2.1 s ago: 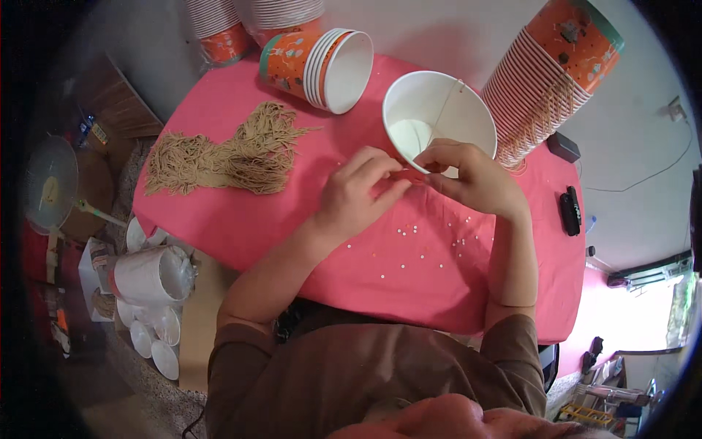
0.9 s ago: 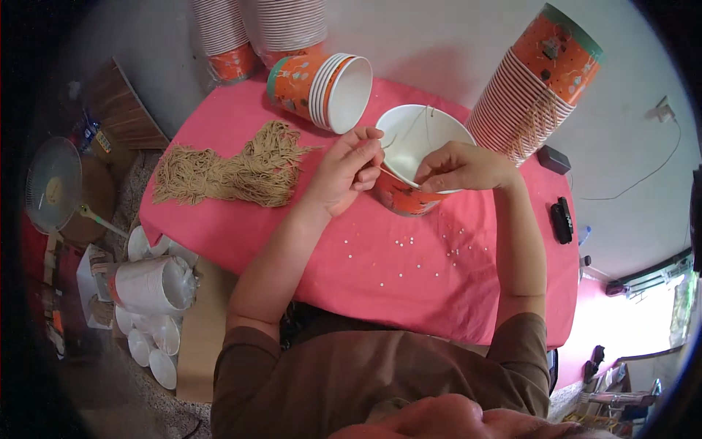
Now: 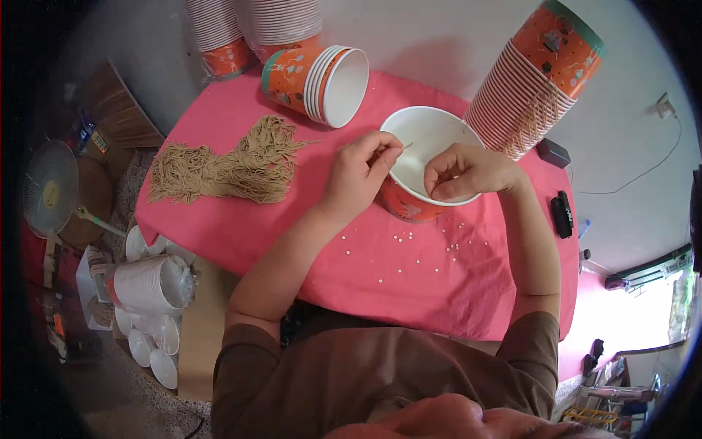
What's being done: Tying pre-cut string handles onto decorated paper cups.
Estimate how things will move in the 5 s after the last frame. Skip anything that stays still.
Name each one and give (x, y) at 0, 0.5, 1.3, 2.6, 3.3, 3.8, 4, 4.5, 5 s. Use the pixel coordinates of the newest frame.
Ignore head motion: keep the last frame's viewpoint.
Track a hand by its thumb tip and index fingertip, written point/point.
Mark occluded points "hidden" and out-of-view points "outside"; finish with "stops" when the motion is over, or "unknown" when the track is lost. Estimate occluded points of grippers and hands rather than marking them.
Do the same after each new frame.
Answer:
orange decorated paper cup: (429, 162) (430, 165) (420, 154) (420, 154) (420, 154) (420, 154) (420, 154) (420, 154) (411, 164)
tan string piece: (404, 148) (402, 146) (400, 148) (398, 174) (401, 175) (392, 176) (394, 176) (405, 171) (411, 168)
left hand: (397, 152)/(394, 147) (393, 150)/(393, 145) (398, 166)/(406, 170) (399, 183)/(404, 173) (394, 182)/(394, 177) (381, 172)/(386, 174) (383, 171)/(387, 173) (386, 174)/(392, 171) (389, 176)/(390, 177)
right hand: (434, 195)/(433, 198) (428, 198)/(422, 196) (416, 147)/(413, 136) (410, 180)/(412, 172) (407, 179)/(414, 182) (405, 183)/(402, 172) (402, 185)/(402, 174) (421, 168)/(419, 161) (432, 161)/(435, 157)

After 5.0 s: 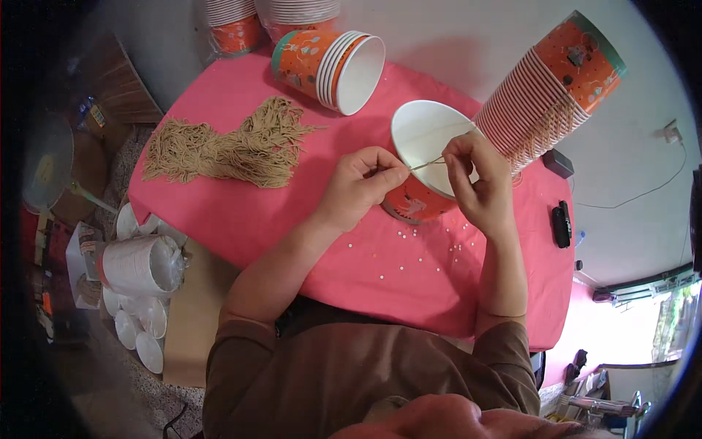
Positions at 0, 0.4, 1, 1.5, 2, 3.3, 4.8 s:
orange decorated paper cup: (431, 160) (429, 160) (427, 161) (426, 151) (428, 150) (442, 149) (447, 151)
tan string piece: (426, 165) (421, 171) (402, 191) (402, 179) (427, 188) (401, 177) (438, 177)
left hand: (401, 170)/(402, 172) (393, 171)/(396, 169) (388, 190)/(402, 197) (399, 191)/(403, 192) (379, 149)/(379, 156) (398, 156)/(397, 162) (404, 150)/(411, 137)
right hand: (449, 159)/(452, 155) (442, 178)/(447, 169) (421, 237)/(407, 206) (424, 221)/(421, 209) (457, 218)/(457, 212) (415, 217)/(413, 206) (463, 209)/(466, 201)

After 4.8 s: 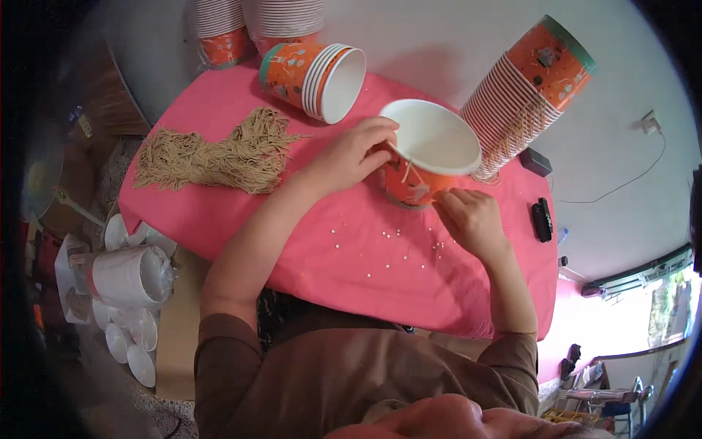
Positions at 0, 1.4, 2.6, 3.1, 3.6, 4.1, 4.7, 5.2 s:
orange decorated paper cup: (426, 151) (593, 57) (556, 72) (548, 71) (553, 66) stops
tan string piece: (418, 178) (589, 77) (565, 91) (558, 90) (539, 104) stops
orange decorated paper cup: (342, 86) (342, 86) (342, 86) (342, 86) (342, 86) (344, 83) (349, 95) (380, 142)
left hand: (385, 154)/(392, 142) (367, 160)/(371, 153) (362, 173)/(367, 166) (359, 170)/(365, 166) (358, 165)/(363, 158) (315, 131)/(312, 97) (313, 125)/(307, 91) (309, 112)/(293, 84)

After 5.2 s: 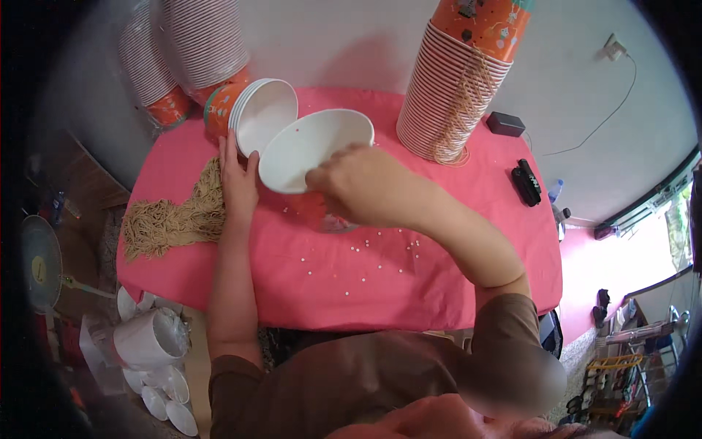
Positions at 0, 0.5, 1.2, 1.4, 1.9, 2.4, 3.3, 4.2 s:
orange decorated paper cup: (316, 165) (357, 189) (357, 189) (357, 189) (357, 189) (357, 189) (325, 172) (350, 173)
left hand: (253, 151)/(230, 129) (414, 56)/(390, 36) (456, 43)/(429, 27) (456, 41)/(429, 26) (452, 36)/(438, 18) (449, 43)/(427, 24) (252, 167)/(251, 154) (244, 195)/(242, 191)
right hand: (333, 202)/(331, 189) (520, 63)/(531, 56) (491, 64)/(498, 53) (497, 62)/(497, 51) (498, 64)/(500, 53) (497, 70)/(497, 60) (377, 201)/(365, 180) (343, 217)/(339, 204)

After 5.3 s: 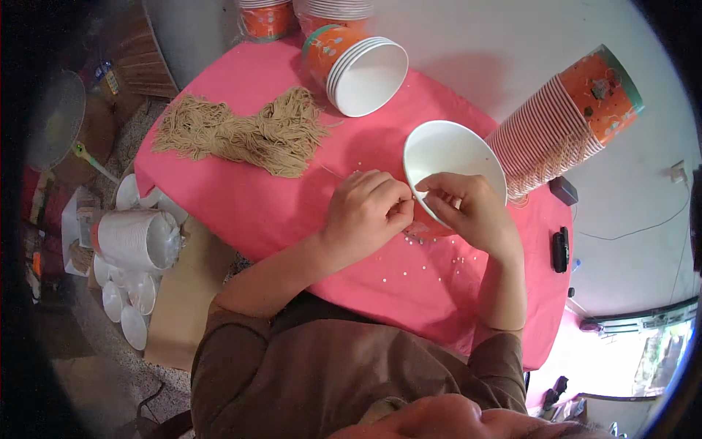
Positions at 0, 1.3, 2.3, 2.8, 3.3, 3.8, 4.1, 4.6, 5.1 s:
tan string piece: (412, 199) (409, 197) (408, 195) (409, 202) (423, 187) (398, 186) (422, 188) (424, 183) (428, 181)
left hand: (404, 201)/(401, 198) (402, 199)/(399, 195) (398, 199)/(399, 191) (399, 203)/(400, 196) (333, 214)/(339, 210) (357, 205)/(371, 198) (379, 174)/(386, 172) (422, 195)/(425, 202) (407, 184)/(413, 183)
right hand: (433, 201)/(428, 192) (431, 190)/(427, 187) (431, 196)/(425, 192) (425, 195)/(423, 192) (569, 192)/(570, 191) (473, 204)/(470, 185) (463, 197)/(465, 192) (442, 175)/(443, 169) (445, 185)/(452, 180)

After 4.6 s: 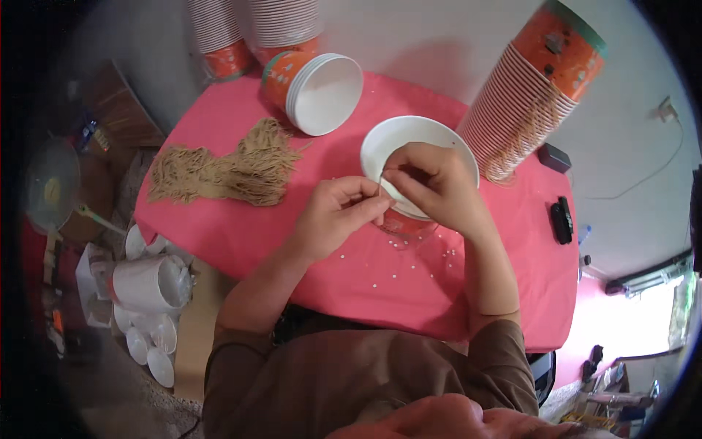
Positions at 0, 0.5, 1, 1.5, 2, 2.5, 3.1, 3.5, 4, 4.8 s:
tan string piece: (381, 187) (384, 184) (373, 215) (367, 235) (367, 229) (374, 233) (374, 205) (376, 202) (364, 216) (381, 207)
left hand: (380, 199)/(387, 205) (365, 192)/(373, 189) (364, 206)/(372, 203) (368, 198)/(364, 194) (356, 188)/(360, 187) (356, 191)/(362, 193) (366, 194)/(370, 188) (365, 195)/(367, 190) (345, 211)/(350, 209) (373, 216)/(378, 220)
right hand: (397, 174)/(397, 168) (400, 184)/(405, 177) (375, 199)/(385, 191) (374, 192)/(387, 198) (371, 205)/(383, 191) (378, 203)/(379, 189) (392, 194)/(393, 186) (395, 205)/(394, 192) (378, 244)/(369, 233) (375, 247)/(375, 245)

